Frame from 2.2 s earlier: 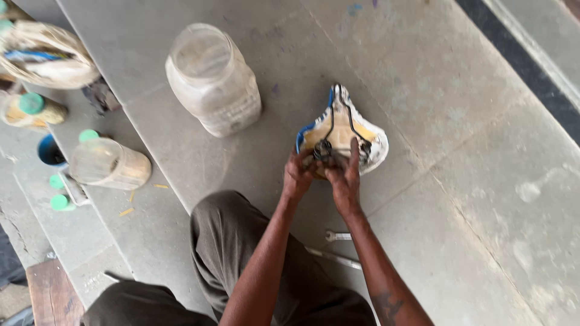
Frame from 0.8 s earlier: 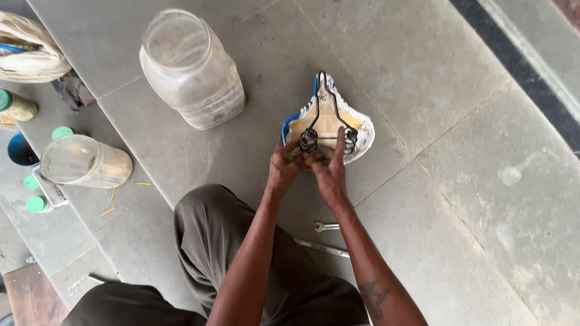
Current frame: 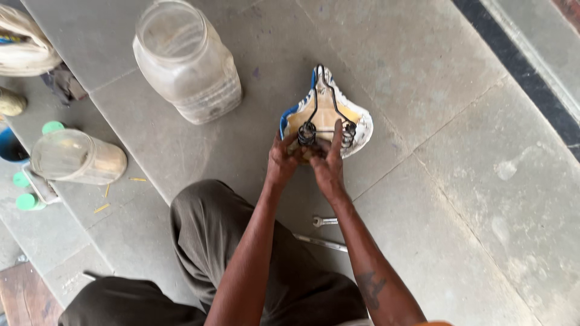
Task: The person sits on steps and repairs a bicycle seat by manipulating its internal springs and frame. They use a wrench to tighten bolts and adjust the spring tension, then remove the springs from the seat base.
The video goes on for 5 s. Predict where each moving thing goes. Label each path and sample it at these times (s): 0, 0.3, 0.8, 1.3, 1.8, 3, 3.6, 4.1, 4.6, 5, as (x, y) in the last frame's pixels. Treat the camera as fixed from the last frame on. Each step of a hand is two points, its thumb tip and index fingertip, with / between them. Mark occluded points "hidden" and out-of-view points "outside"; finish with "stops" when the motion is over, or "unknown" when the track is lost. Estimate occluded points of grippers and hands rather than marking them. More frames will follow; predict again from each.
right hand: (315, 153)/(342, 117) (313, 150)/(341, 117) (311, 150)/(340, 115) (311, 151)/(340, 117) (312, 151)/(340, 115) (311, 148)/(341, 116) (312, 149)/(338, 113) (323, 151)/(337, 129) (316, 151)/(324, 131) (316, 153)/(328, 129)

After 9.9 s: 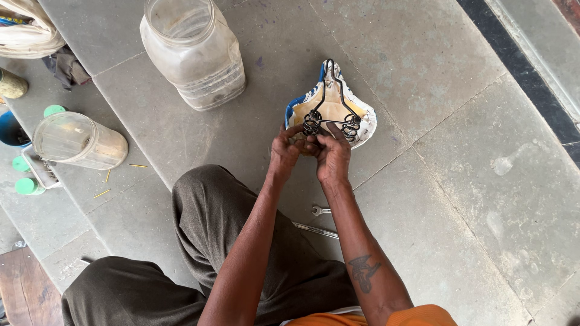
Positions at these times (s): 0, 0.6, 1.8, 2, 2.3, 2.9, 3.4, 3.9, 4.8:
blue and white bicycle seat: (331, 110) (328, 109) (337, 111) (337, 111) (337, 111) (337, 111) (337, 111) (336, 113) (319, 167)
black seat frame with coil springs: (331, 107) (327, 100) (405, 168) (402, 169) (407, 177) (407, 177) (407, 177) (402, 170) (375, 198)
small metal washer: hidden hidden (346, 119) (346, 119) (346, 121) (318, 157) (294, 187) (294, 187) hidden
left hand: (301, 143)/(305, 129) (302, 138)/(296, 114) (321, 140)/(326, 134) (318, 144)/(325, 139) (322, 144)/(328, 138) (269, 148)/(271, 151) (266, 120)/(261, 119) (299, 122)/(293, 116) (264, 161)/(259, 140)
right hand: (321, 138)/(324, 121) (334, 122)/(325, 108) (402, 179)/(400, 175) (398, 182)/(395, 173) (356, 130)/(354, 124) (336, 144)/(337, 141) (377, 191)/(379, 177) (394, 187)/(396, 185) (381, 206)/(392, 183)

